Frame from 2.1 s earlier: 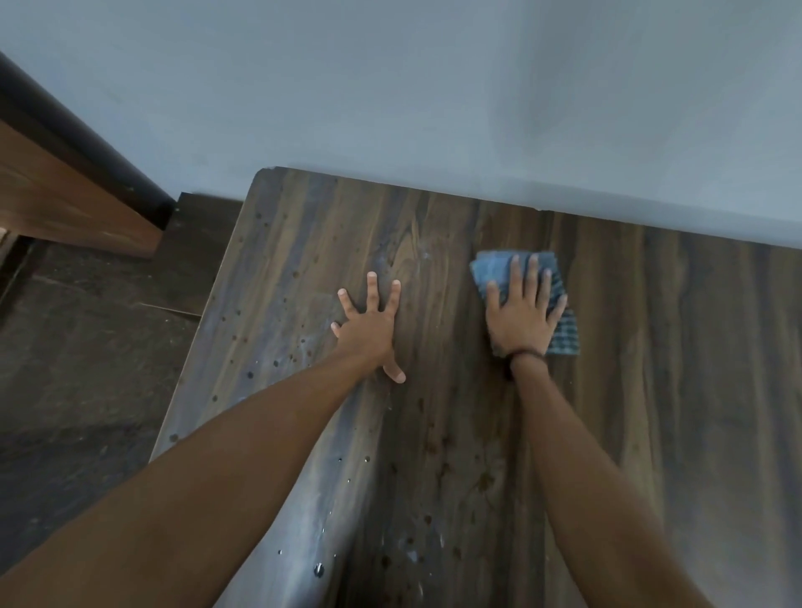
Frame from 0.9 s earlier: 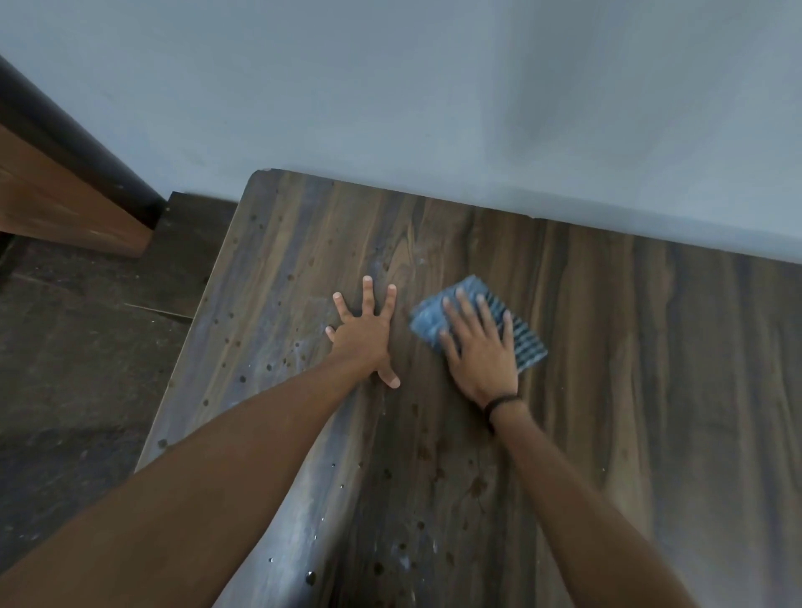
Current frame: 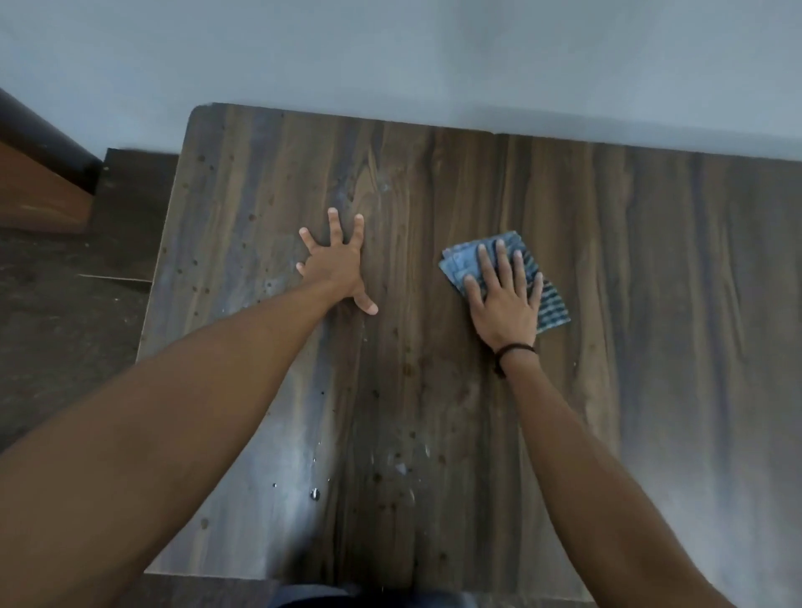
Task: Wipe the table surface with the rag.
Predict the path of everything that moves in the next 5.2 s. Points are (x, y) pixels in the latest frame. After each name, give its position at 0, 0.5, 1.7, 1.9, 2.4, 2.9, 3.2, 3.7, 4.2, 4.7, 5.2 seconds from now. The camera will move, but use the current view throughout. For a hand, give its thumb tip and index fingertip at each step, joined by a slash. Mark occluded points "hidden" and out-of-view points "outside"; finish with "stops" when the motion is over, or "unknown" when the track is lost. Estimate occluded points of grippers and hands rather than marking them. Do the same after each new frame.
blue checkered rag: (504, 282) (490, 350) (466, 396) (461, 399) (471, 380) (458, 404) (490, 387) (465, 438) (450, 510) (467, 558) (467, 508)
left hand: (376, 318)/(359, 218) (376, 318)/(358, 222) (373, 367)/(364, 271) (372, 367)/(363, 271) (372, 366)/(364, 269) (371, 367)/(363, 271) (370, 366)/(364, 271) (354, 438)/(348, 335) (350, 443)/(344, 342) (354, 470)/(351, 364) (353, 469)/(350, 363)
right hand: (469, 281)/(483, 249) (455, 352)/(466, 317) (432, 412)/(437, 372) (424, 401)/(438, 365) (434, 393)/(440, 355) (423, 419)/(426, 379) (452, 385)/(467, 349) (429, 445)/(442, 405) (421, 532)/(418, 487) (443, 585)/(430, 540) (438, 528)/(431, 484)

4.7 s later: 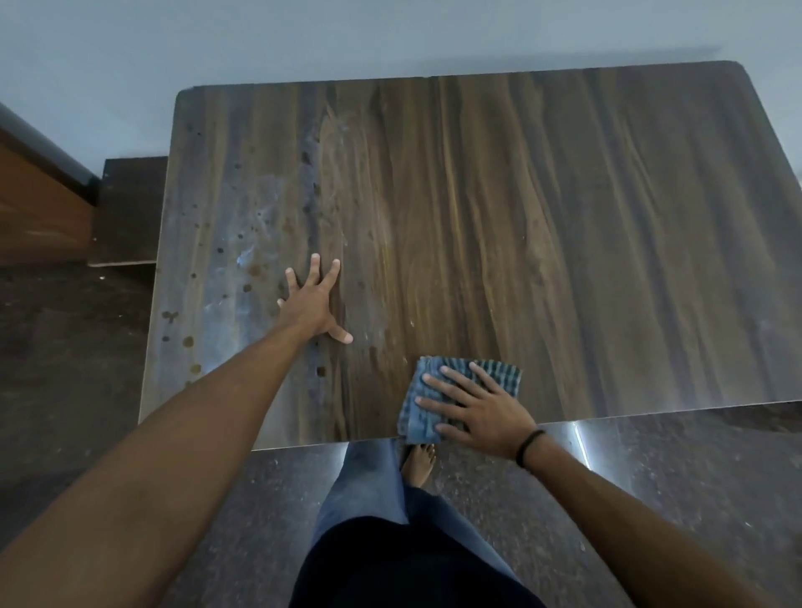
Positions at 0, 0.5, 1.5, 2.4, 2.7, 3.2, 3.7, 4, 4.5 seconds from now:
blue checkered rag: (457, 397) (450, 356) (373, 382) (381, 347) (404, 265) (397, 245) (383, 238) (386, 231) (377, 233)
left hand: (350, 346)/(336, 263) (350, 346)/(335, 262) (303, 345)/(283, 262) stops
right hand: (441, 424)/(423, 391) (428, 376)/(418, 344) (353, 410)/(335, 381) (365, 378)/(343, 352) (374, 279)/(374, 252) (366, 258)/(368, 230) (354, 255)/(354, 228) (362, 253)/(355, 223) (359, 257)/(348, 231)

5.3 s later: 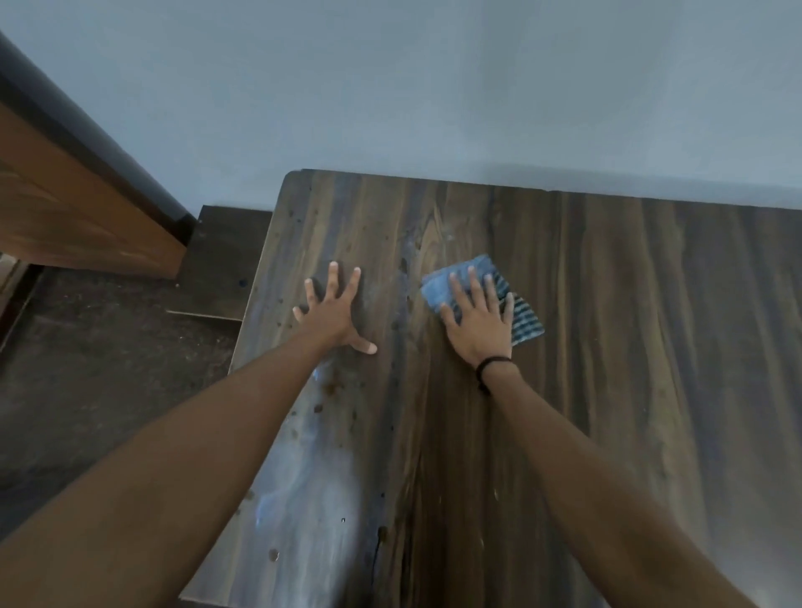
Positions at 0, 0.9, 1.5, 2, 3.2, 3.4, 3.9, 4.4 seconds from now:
blue checkered rag: (481, 302) (491, 223) (482, 209) (478, 219) (458, 212) (452, 224) (436, 210) (437, 206)
right hand: (443, 308)/(454, 278) (458, 226)/(464, 202) (449, 207)/(461, 185) (446, 220)/(461, 197) (429, 208)/(439, 188) (424, 228)/(430, 209) (408, 211)/(414, 193) (409, 207)/(413, 186)

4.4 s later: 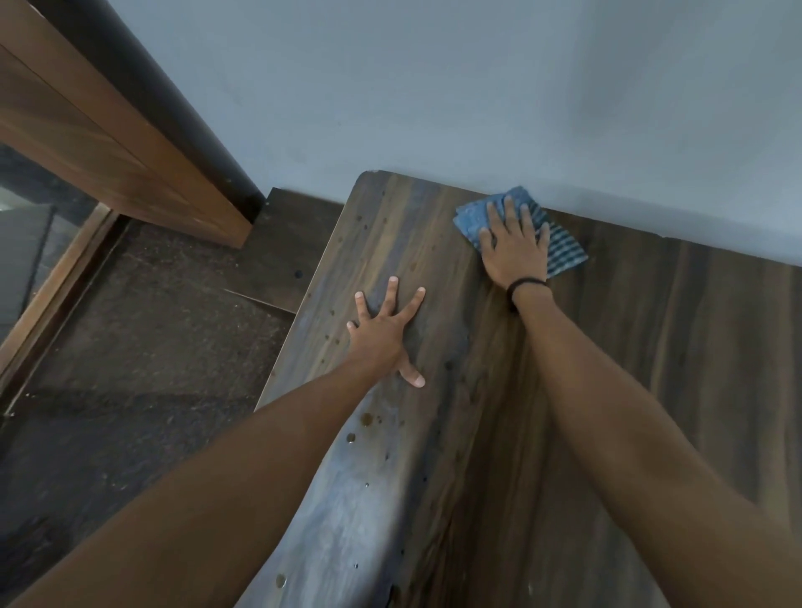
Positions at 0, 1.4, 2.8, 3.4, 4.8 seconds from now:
blue checkered rag: (519, 234) (520, 331) (484, 322) (496, 304) (412, 560)
left hand: (419, 383)/(420, 290) (419, 388)/(420, 290) (365, 439)/(361, 337) (367, 437)/(361, 336) (320, 496)/(334, 382)
right hand: (486, 232)/(495, 207) (485, 340)/(487, 307) (448, 330)/(456, 297) (458, 314)/(466, 282) (378, 584)/(379, 529)

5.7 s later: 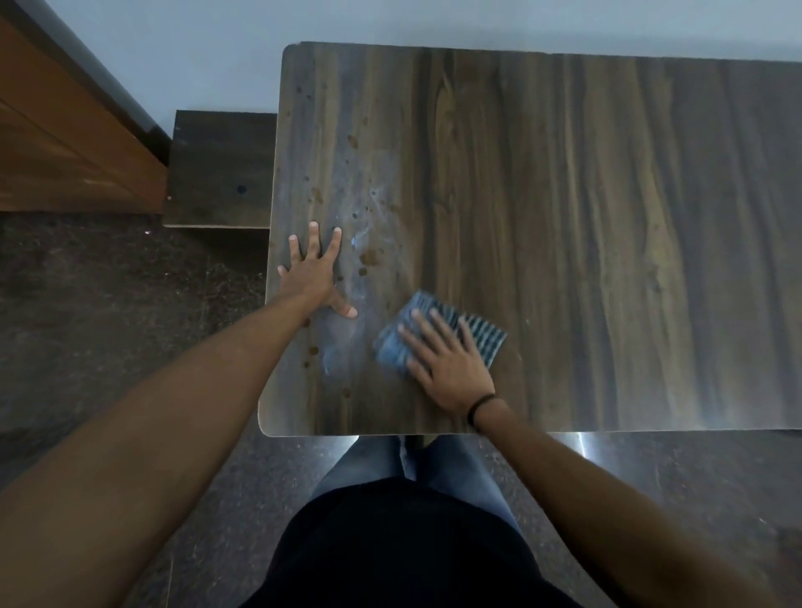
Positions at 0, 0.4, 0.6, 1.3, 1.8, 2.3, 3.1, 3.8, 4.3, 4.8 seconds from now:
blue checkered rag: (439, 338) (470, 342) (458, 403) (445, 314) (423, 332) (411, 340) (421, 307) (411, 147) (412, 123) (412, 118)
left hand: (356, 320)/(335, 230) (352, 386)/(336, 290) (351, 397)/(335, 303) (350, 393)/(334, 302) (325, 335)/(316, 246) (327, 336)/(315, 245) (339, 310)/(318, 225) (344, 262)/(323, 176) stops
right hand: (413, 356)/(407, 321) (438, 354)/(438, 321) (439, 429)/(423, 396) (416, 328)/(409, 299) (399, 351)/(383, 325) (387, 361)/(380, 328) (392, 321)/(391, 289) (382, 149)/(389, 126) (381, 121)/(390, 99) (382, 112)/(394, 89)

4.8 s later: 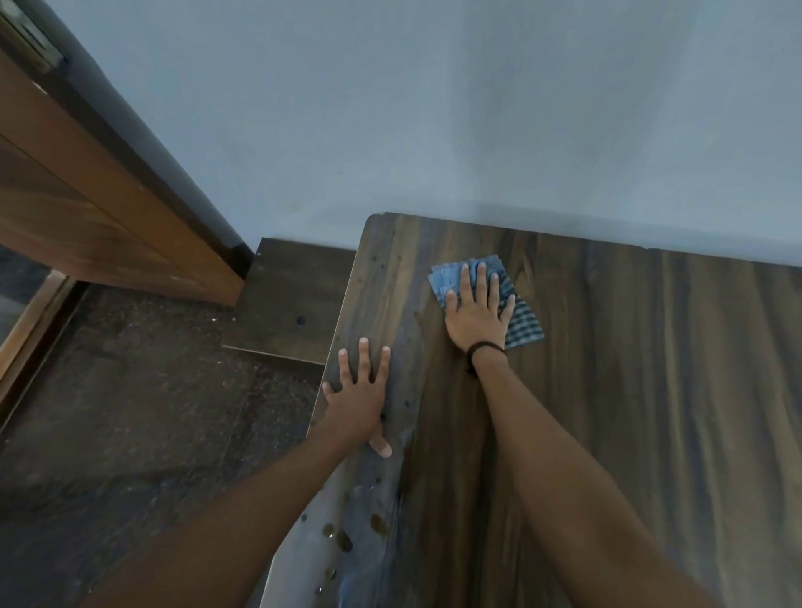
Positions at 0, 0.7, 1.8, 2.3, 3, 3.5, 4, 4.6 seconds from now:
blue checkered rag: (485, 301) (484, 292) (476, 269) (472, 274) (505, 255) (470, 259) (465, 305) (452, 270)
right hand: (454, 294)/(469, 269) (452, 284)/(464, 260) (446, 265)/(454, 244) (443, 274)/(449, 250) (470, 248)/(481, 227) (443, 259)/(443, 239) (437, 308)/(435, 284) (426, 274)/(425, 247)

